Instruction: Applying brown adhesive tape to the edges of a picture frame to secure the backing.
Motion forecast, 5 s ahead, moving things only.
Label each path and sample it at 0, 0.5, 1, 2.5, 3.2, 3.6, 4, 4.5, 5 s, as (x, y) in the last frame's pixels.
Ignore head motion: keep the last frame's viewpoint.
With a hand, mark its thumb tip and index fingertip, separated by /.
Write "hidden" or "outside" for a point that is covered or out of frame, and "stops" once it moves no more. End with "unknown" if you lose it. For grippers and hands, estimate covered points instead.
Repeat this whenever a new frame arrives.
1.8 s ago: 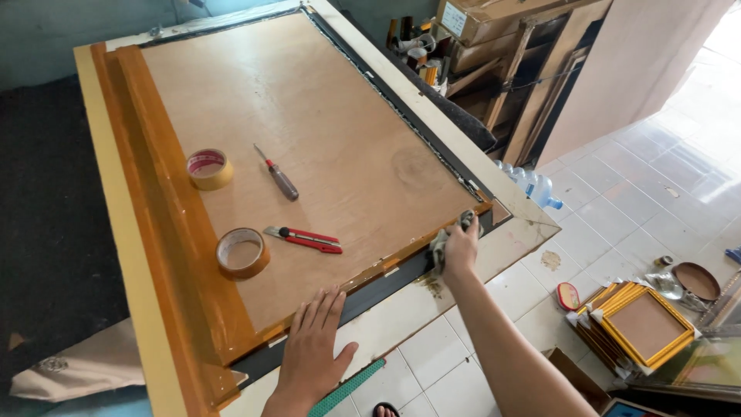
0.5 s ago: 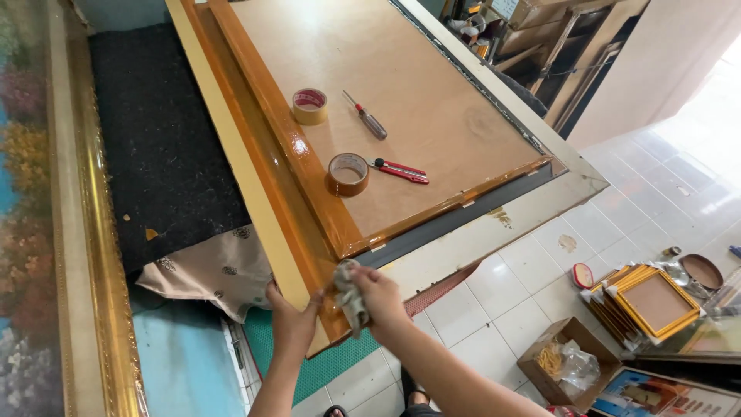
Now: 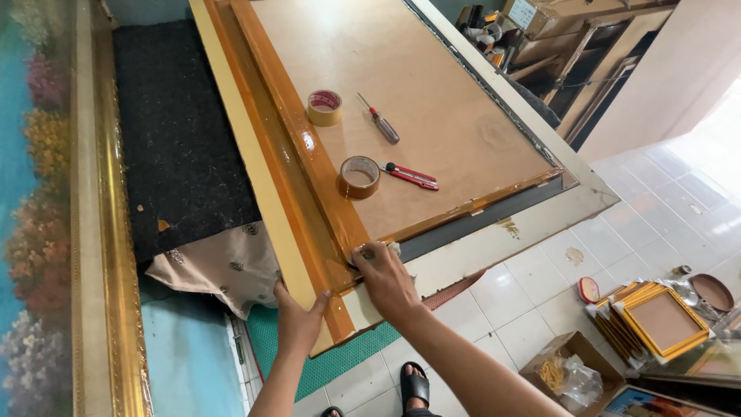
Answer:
grey cloth rag: (383, 251) (394, 240) (437, 221) (499, 197) (549, 158) (429, 129) (421, 129) stops
brown packing tape roll: (360, 176) (360, 176) (360, 176) (360, 176) (360, 176) (360, 176) (363, 172) (379, 177) (405, 158)
left hand: (326, 290)/(287, 273) (329, 287)/(288, 270) (331, 286)/(291, 264) (509, 229)/(489, 190) (504, 217)/(487, 195) (466, 214)/(461, 209) (388, 193)/(381, 158) (399, 181)/(390, 183) (425, 164)/(424, 162)
right hand: (358, 278)/(353, 247) (368, 262)/(359, 242) (424, 242)/(415, 221) (518, 208)/(505, 184) (586, 126)/(569, 130) (468, 111)/(472, 110) (415, 148)/(407, 148) (412, 167)/(410, 136) (455, 138)/(447, 122)

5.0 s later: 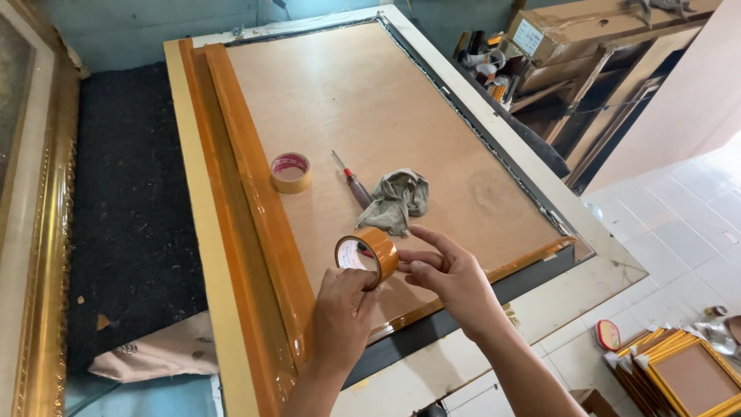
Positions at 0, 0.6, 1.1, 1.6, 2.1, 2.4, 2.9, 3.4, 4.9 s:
brown packing tape roll: (366, 257) (406, 245) (395, 251) (411, 252) (429, 286) (480, 278) (478, 269) stops
left hand: (379, 287)/(378, 285) (429, 279)/(435, 265) (426, 277)/(422, 269) (434, 276)/(422, 267) (449, 298)/(440, 277) (518, 286)/(496, 258) (519, 268)/(501, 251) (514, 272)/(495, 253) (516, 270)/(504, 254)
right hand: (412, 262)/(409, 229) (450, 240)/(452, 228) (440, 250)/(462, 247) (439, 233)/(436, 239) (567, 201)/(565, 207) (603, 213)/(603, 219) (593, 222)/(600, 220) (588, 225)/(587, 228) (576, 241)/(567, 226)

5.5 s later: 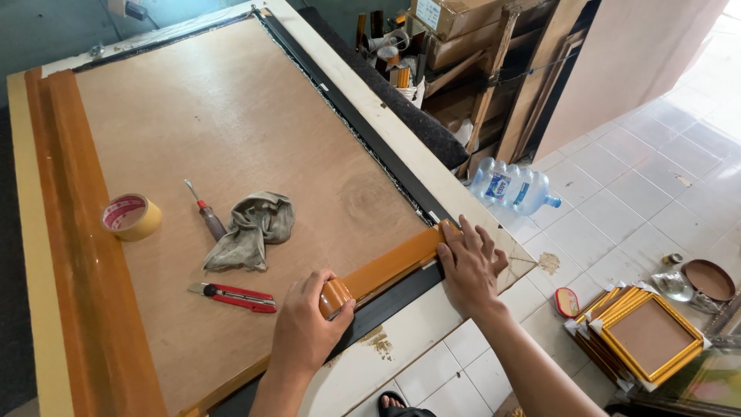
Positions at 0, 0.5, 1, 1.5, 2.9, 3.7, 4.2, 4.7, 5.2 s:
brown packing tape roll: (333, 298) (333, 298) (323, 313) (175, 413) outside outside outside outside outside
left hand: (352, 302)/(336, 281) (351, 303)/(337, 286) (324, 331)/(321, 295) outside/(182, 390) outside outside outside outside outside
right hand: (444, 243)/(443, 224) (471, 224)/(453, 239) (455, 224)/(443, 219) (419, 242)/(426, 228) outside outside/(197, 383) outside outside outside

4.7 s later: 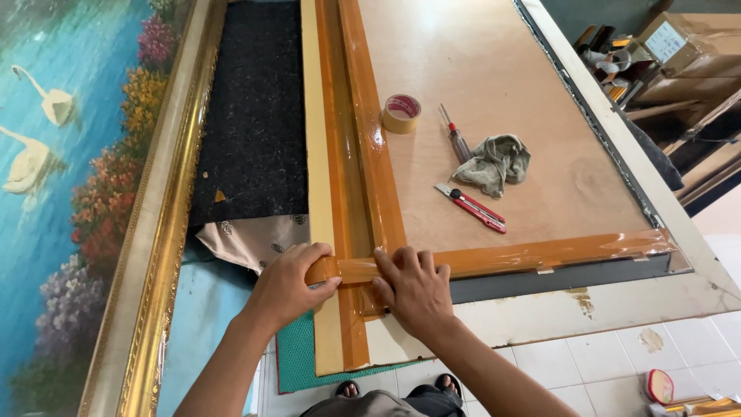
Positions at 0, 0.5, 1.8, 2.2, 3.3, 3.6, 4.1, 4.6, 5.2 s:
brown packing tape roll: (322, 270) (321, 269) (339, 249) (343, 244) (317, 233) (311, 244) (324, 241) (421, 198) (471, 219)
red utility knife: (474, 207) (474, 207) (414, 258) (402, 263) (407, 250) (378, 223) (401, 240) (453, 182) (453, 182)
left hand: (338, 282)/(333, 259) (338, 282)/(334, 258) (359, 266)/(353, 231) (365, 261)/(356, 224) (338, 247)/(318, 217) (335, 256)/(312, 228) (351, 250)/(323, 221) (446, 204)/(410, 176) (519, 220)/(488, 196)
right hand: (375, 280)/(377, 257) (372, 284)/(373, 259) (418, 281)/(429, 278) (410, 283)/(406, 251) (404, 274)/(419, 267) (374, 256)/(395, 241) (407, 255)/(416, 241) (437, 194)/(416, 215) (488, 201)/(470, 202)

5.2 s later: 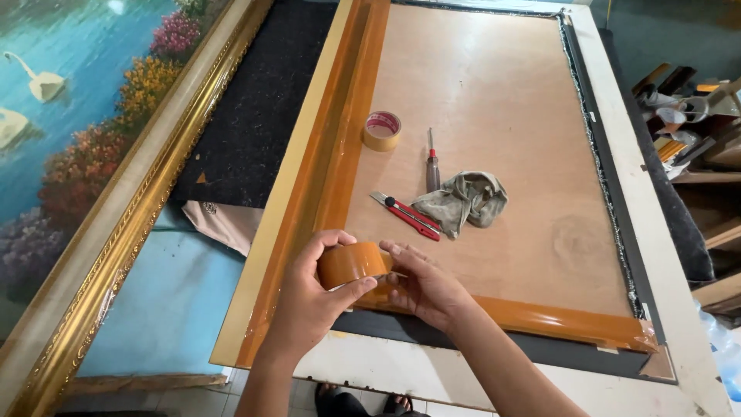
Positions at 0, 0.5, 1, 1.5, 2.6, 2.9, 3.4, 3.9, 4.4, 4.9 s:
brown packing tape roll: (352, 265) (343, 254) (439, 267) (546, 297) (550, 294) (548, 295) stops
left hand: (375, 281)/(355, 248) (350, 273)/(354, 237) (459, 293)/(450, 253) (572, 317)/(553, 282) (579, 314)/(562, 286) (572, 313)/(559, 283) (568, 315)/(555, 282) (571, 314)/(561, 285) (568, 316)/(558, 284) (568, 316)/(555, 287)
right hand: (392, 249)/(383, 245) (501, 226)/(518, 212) (613, 275)/(607, 282) (710, 314)/(700, 317) (673, 320)/(661, 332) (669, 320)/(658, 332) (670, 336)/(680, 319) (679, 316)/(666, 319) (674, 312)/(661, 318) (673, 323)/(689, 316)

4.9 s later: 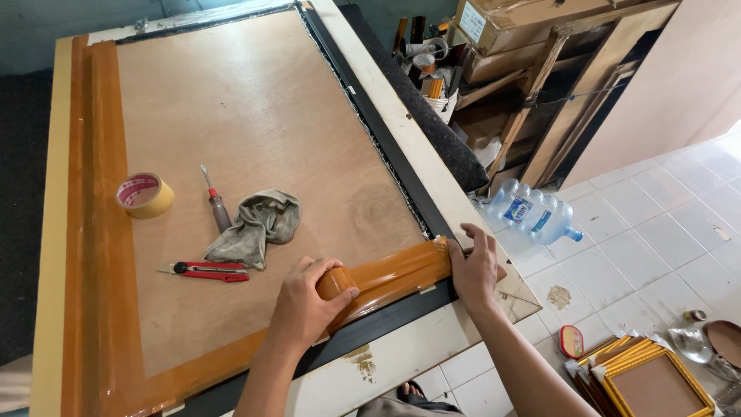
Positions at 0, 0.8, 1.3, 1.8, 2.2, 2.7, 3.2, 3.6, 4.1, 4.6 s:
brown packing tape roll: (335, 284) (334, 283) (344, 279) (350, 281) (354, 283) (353, 283) (352, 284) (351, 284) (144, 364) outside
left hand: (357, 290)/(342, 269) (357, 290)/(339, 271) (363, 289)/(349, 271) (368, 288)/(354, 271) (366, 289)/(351, 271) (366, 288)/(350, 272) (369, 288)/(352, 266) (354, 298)/(343, 268) (133, 386)/(156, 330) outside/(34, 397)
right hand: (451, 240)/(462, 226) (457, 236)/(447, 228) (424, 261)/(436, 235) (413, 278)/(424, 248) (408, 272)/(423, 244) (412, 258)/(420, 240) (369, 306)/(376, 266) (388, 289)/(402, 251) (370, 293)/(389, 257) (318, 317)/(343, 272)

